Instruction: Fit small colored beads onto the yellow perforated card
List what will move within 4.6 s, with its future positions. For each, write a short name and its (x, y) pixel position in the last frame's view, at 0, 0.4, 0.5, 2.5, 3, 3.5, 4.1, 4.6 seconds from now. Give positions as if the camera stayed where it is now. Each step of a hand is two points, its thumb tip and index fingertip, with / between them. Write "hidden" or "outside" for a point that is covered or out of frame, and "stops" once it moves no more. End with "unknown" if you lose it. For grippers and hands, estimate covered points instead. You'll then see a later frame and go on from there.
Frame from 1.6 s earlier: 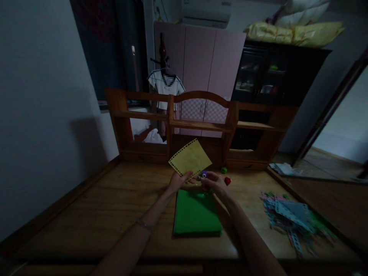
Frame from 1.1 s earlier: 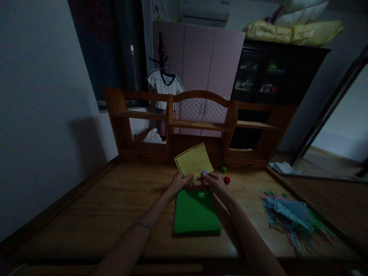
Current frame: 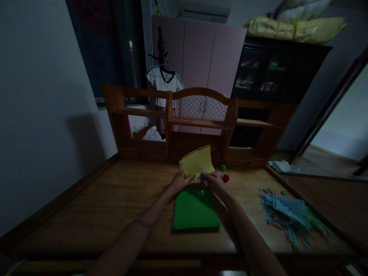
small purple craft punch: (204, 177) (204, 178) (203, 177) (204, 178) (205, 177) (219, 170) (221, 171) (223, 169)
right hand: (205, 172)/(205, 182) (205, 173)/(205, 181) (205, 173)/(205, 181) (205, 173)/(205, 179) (204, 173)/(206, 180) (224, 164)/(216, 170) (224, 166)/(218, 170) (228, 165)/(219, 170)

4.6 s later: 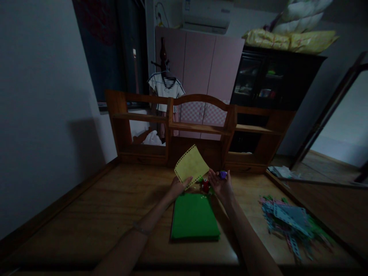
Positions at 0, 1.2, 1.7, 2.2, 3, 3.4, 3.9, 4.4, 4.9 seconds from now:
small purple craft punch: (223, 175) (212, 177) (195, 187) (194, 188) stops
small purple craft punch: (220, 183) (220, 183) (220, 183) (220, 183) (220, 183) (220, 183) (220, 183) (221, 181) (221, 171)
right hand: (228, 171)/(219, 176) (210, 175)/(211, 172) (192, 190)/(190, 184) (192, 188)/(190, 184) (218, 178)/(216, 175) (203, 187)/(203, 177) (199, 188)/(197, 180) (221, 181)/(220, 176) (220, 173)/(223, 169)

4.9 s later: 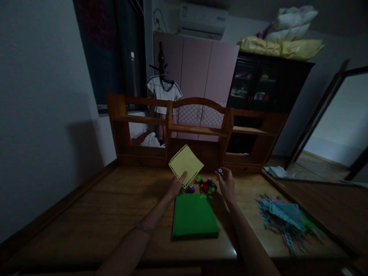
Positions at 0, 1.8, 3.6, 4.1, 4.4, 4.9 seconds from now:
yellow perforated card: (186, 166) (191, 165) (194, 170) stops
small purple craft punch: (220, 171) (204, 180) stops
left hand: (187, 172)/(187, 171) (193, 178)/(192, 175) (194, 184)/(195, 178) stops
right hand: (218, 173)/(221, 169) (207, 177)/(205, 177) (205, 178)/(206, 185) stops

